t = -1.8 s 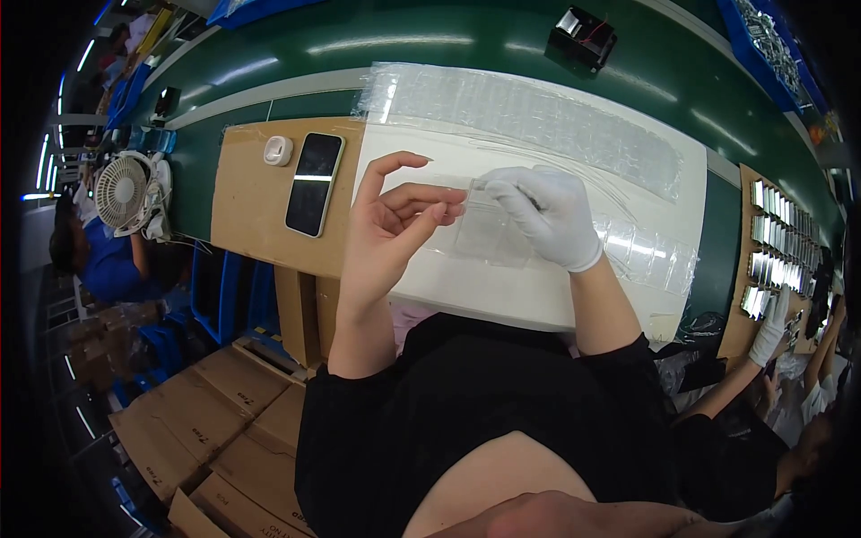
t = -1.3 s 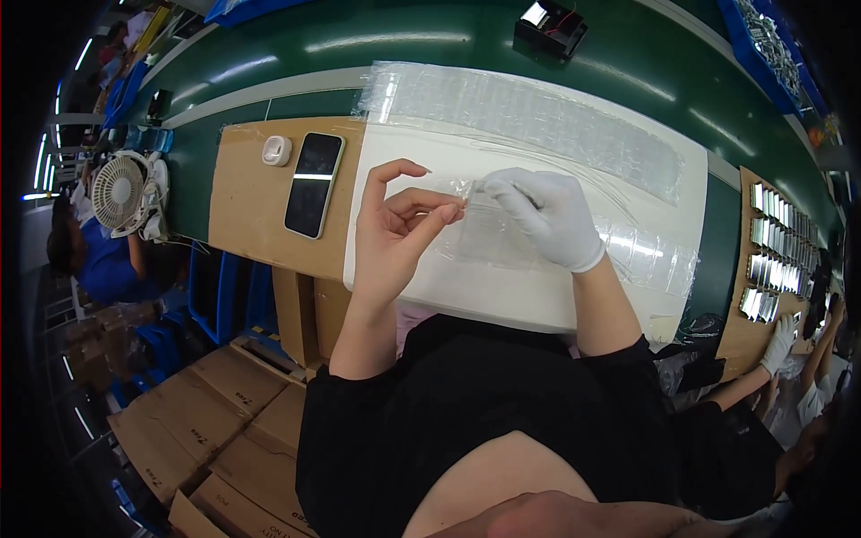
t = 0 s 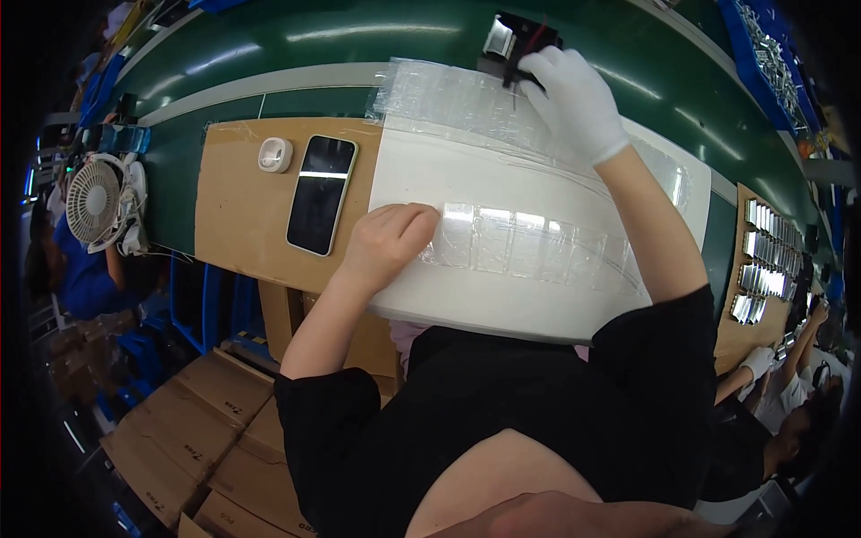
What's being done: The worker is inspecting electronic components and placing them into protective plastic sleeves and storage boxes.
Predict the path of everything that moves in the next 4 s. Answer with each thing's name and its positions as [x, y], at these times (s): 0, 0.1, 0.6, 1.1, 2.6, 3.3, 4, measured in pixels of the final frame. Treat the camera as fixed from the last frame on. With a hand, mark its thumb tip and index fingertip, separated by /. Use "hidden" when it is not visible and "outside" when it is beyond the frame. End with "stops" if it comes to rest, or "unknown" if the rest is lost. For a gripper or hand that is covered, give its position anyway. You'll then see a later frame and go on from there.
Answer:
black lamp housing with red wire: [521, 50] [538, 85] [551, 125] stops
clear plastic sleeve strip: [527, 245] [526, 244] [549, 232] stops
left hand: [428, 227]/[432, 223] [420, 227]/[423, 220] [417, 206]/[414, 192] [447, 205]/[446, 181] [577, 232]/[574, 220] [578, 205]/[580, 193] [579, 227]/[593, 218]
right hand: [531, 85]/[527, 68] [548, 123]/[545, 107] [494, 276]/[513, 279] [492, 278]/[512, 282] [556, 296]/[574, 306] [589, 288]/[593, 298] [588, 286]/[593, 298]

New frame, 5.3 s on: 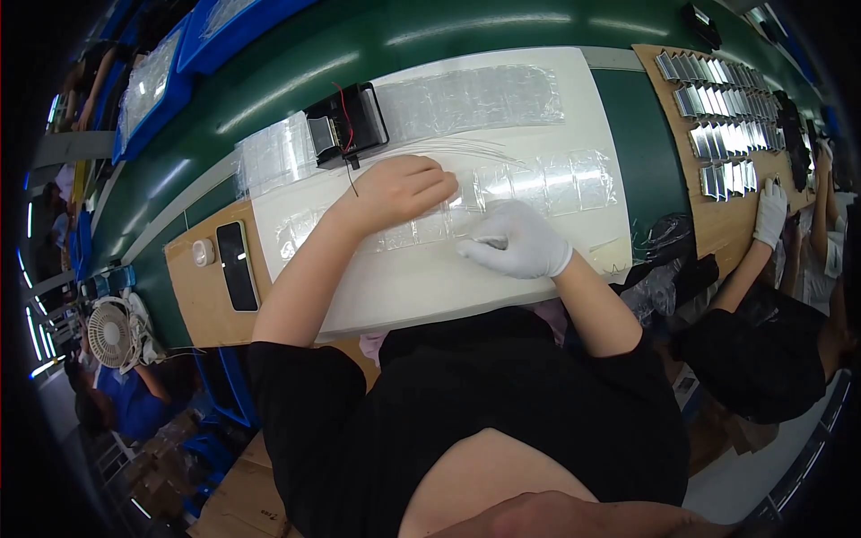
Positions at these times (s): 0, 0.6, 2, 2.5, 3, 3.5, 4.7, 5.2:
clear plastic sleeve strip: [453, 204] [453, 204] [453, 204] [453, 204] [453, 204] [490, 206] [433, 208] [433, 206]
left hand: [438, 186]/[445, 178] [457, 178]/[459, 163] [517, 157]/[519, 144] [530, 156]/[533, 139] [577, 149]/[567, 132] [518, 174]/[515, 153] [530, 213]/[508, 140] [529, 216]/[513, 142]
right hand: [468, 246]/[497, 256] [467, 247]/[491, 255] [477, 235]/[490, 239] [509, 213]/[519, 222] [499, 215]/[519, 229] [540, 180]/[540, 169] [560, 203]/[545, 152] [561, 190]/[543, 151]

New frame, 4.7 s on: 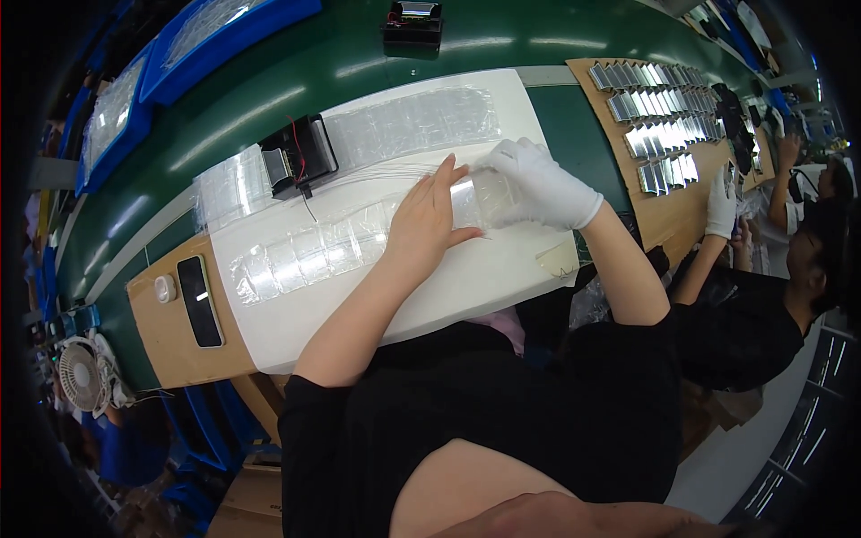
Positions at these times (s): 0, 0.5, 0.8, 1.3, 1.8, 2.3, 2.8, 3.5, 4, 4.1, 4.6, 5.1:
black lamp housing with red wire: [413, 26] [413, 26] [413, 26] [413, 26] [413, 26] [413, 26] [413, 26] [413, 26] [187, 127] [186, 129] [264, 115] [347, 167]
clear plastic sleeve strip: [382, 233] [383, 231] [382, 233] [381, 230] [383, 230] [381, 234] [397, 233] [394, 246] stops
small clear glass pane: hidden hidden hidden hidden hidden hidden [544, 193] [444, 72] [328, 80] [327, 91] [339, 89] [359, 166]
left hand: [475, 230]/[449, 162] [474, 233]/[454, 164] [478, 234]/[460, 167] [477, 231]/[465, 172] [477, 230]/[467, 173] [469, 234]/[473, 202] [460, 267]/[464, 265] [215, 147]/[200, 127] [216, 132]/[208, 120] [205, 138]/[195, 127] [208, 87]/[212, 66] [286, 105]/[296, 72]
right hand: [503, 217]/[485, 170] [503, 204]/[483, 170] [499, 201]/[485, 177] [512, 228]/[512, 221] [534, 268]/[519, 250] [536, 244]/[525, 228] [562, 170]/[544, 188] [444, 84]/[430, 92] [339, 90]/[324, 108] [341, 100]/[328, 113] [360, 98]/[349, 103] [370, 160]/[363, 159]

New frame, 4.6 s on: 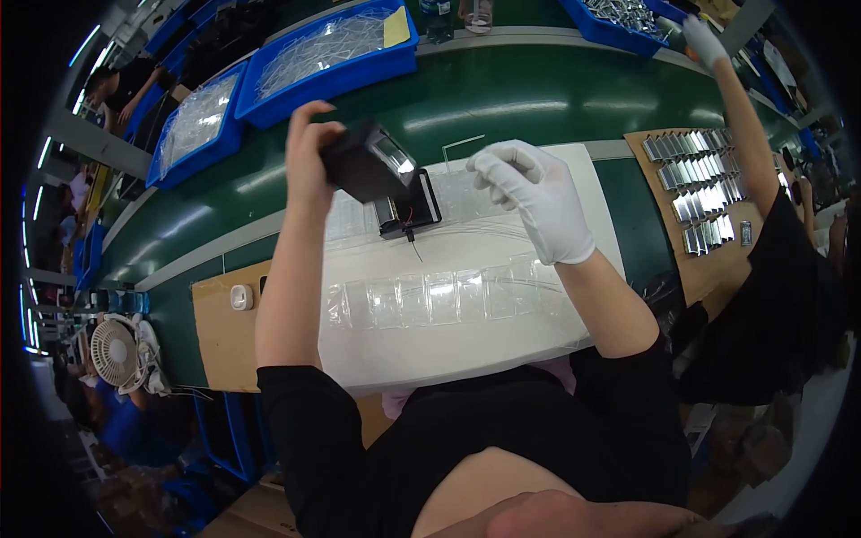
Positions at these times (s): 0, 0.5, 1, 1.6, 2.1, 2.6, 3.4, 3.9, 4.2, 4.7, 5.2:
black lamp housing with red wire: [369, 161] [449, 219] [475, 224] [346, 152] stops
clear plastic sleeve strip: [451, 296] [451, 296] [451, 296] [451, 296] [458, 294] [465, 299] [464, 295] [464, 295] [464, 295] [464, 295] [473, 293]
small clear glass pane: [465, 156] [479, 220] [515, 226] hidden hidden hidden hidden hidden hidden hidden hidden
small clear glass pane: hidden hidden hidden hidden hidden [587, 270] [554, 161] [400, 63] hidden hidden hidden
left hand: [325, 125]/[327, 107] [409, 159]/[420, 132] [449, 161]/[464, 137] [489, 173]/[493, 140] [533, 324]/[543, 301] [527, 325]/[536, 317] [518, 325]/[532, 311] [503, 319]/[502, 294] [487, 337]/[491, 315] [490, 325]/[486, 299] [479, 320]/[470, 296]
right hand: [482, 166]/[472, 168] [488, 217]/[482, 215] [527, 220]/[523, 219] [569, 292]/[568, 268] [573, 333]/[569, 308] [590, 264]/[579, 266] [570, 159]/[557, 164] [405, 60]/[401, 59] [519, 274]/[515, 260] [520, 308]/[516, 291] [509, 329]/[503, 310]

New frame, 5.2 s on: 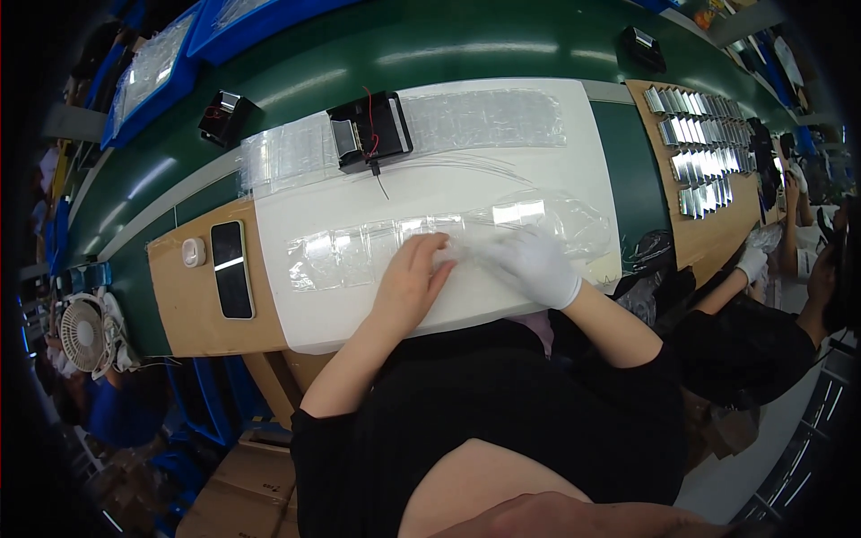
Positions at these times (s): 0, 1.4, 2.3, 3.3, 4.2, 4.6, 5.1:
black lamp housing with red wire: [370, 130] [370, 130] [370, 130] [370, 130] [370, 130] [361, 113] [363, 111]
clear plastic sleeve strip: [448, 235] [473, 236] [463, 234] [467, 228] [468, 227] [472, 236] [469, 237]
left hand: [454, 267]/[445, 239] [453, 202]/[444, 186] [416, 250]/[408, 231] [433, 230]/[437, 218] [420, 227]/[417, 220] [388, 201]/[382, 194] [397, 249]/[392, 245]
right hand: [487, 277]/[481, 256] [456, 277]/[468, 266] [449, 264]/[464, 255] [445, 264]/[456, 259] [423, 256]/[438, 242] [426, 287]/[438, 276] [423, 290]/[434, 281]

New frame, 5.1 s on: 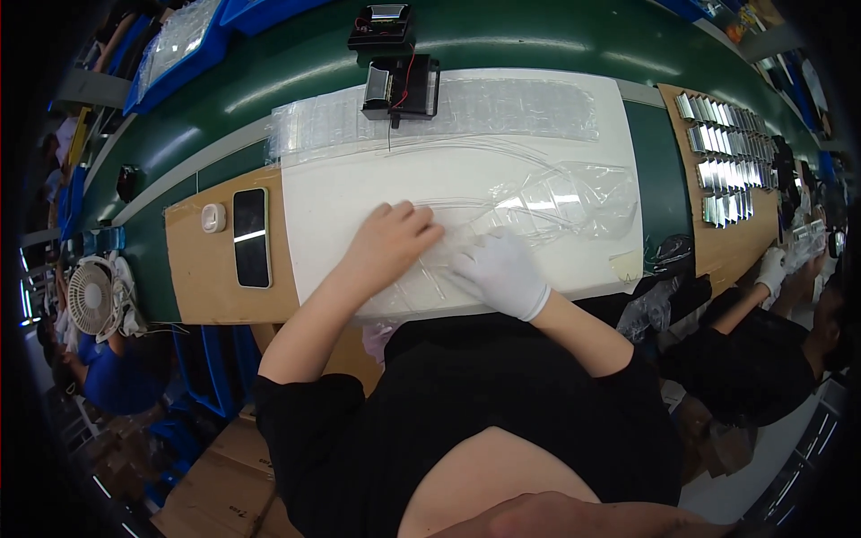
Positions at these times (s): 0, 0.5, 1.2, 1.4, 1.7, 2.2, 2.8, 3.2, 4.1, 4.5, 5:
black lamp housing with red wire: [382, 28] [382, 28] [382, 28] [382, 28] [382, 28] [382, 28] [382, 28] [382, 28] [382, 28] [169, 132] [267, 129]
clear plastic sleeve strip: [498, 222] [487, 223] [475, 223] [473, 225] [471, 218] [474, 213] [454, 232] [462, 239] [410, 247] stops
small clear glass pane: hidden hidden hidden hidden hidden hidden hidden hidden [359, 83] [334, 51] [313, 77]
left hand: [425, 228]/[420, 223] [398, 244]/[392, 242] [368, 253]/[361, 247] [362, 246]/[357, 241] [358, 230]/[354, 233] [362, 221]/[362, 218] [364, 200]/[365, 194] [353, 282]/[337, 269] [272, 268]/[261, 254] [182, 150]/[169, 139] [208, 93]/[232, 96]
right hand: [448, 272]/[459, 263] [424, 264]/[433, 254] [406, 274]/[409, 256] [405, 274]/[409, 259] [400, 276]/[402, 258] [398, 282]/[396, 272] [406, 288]/[387, 279] [368, 261]/[360, 242] [380, 73]/[373, 68] [369, 37]/[373, 23] [331, 99]/[333, 90]

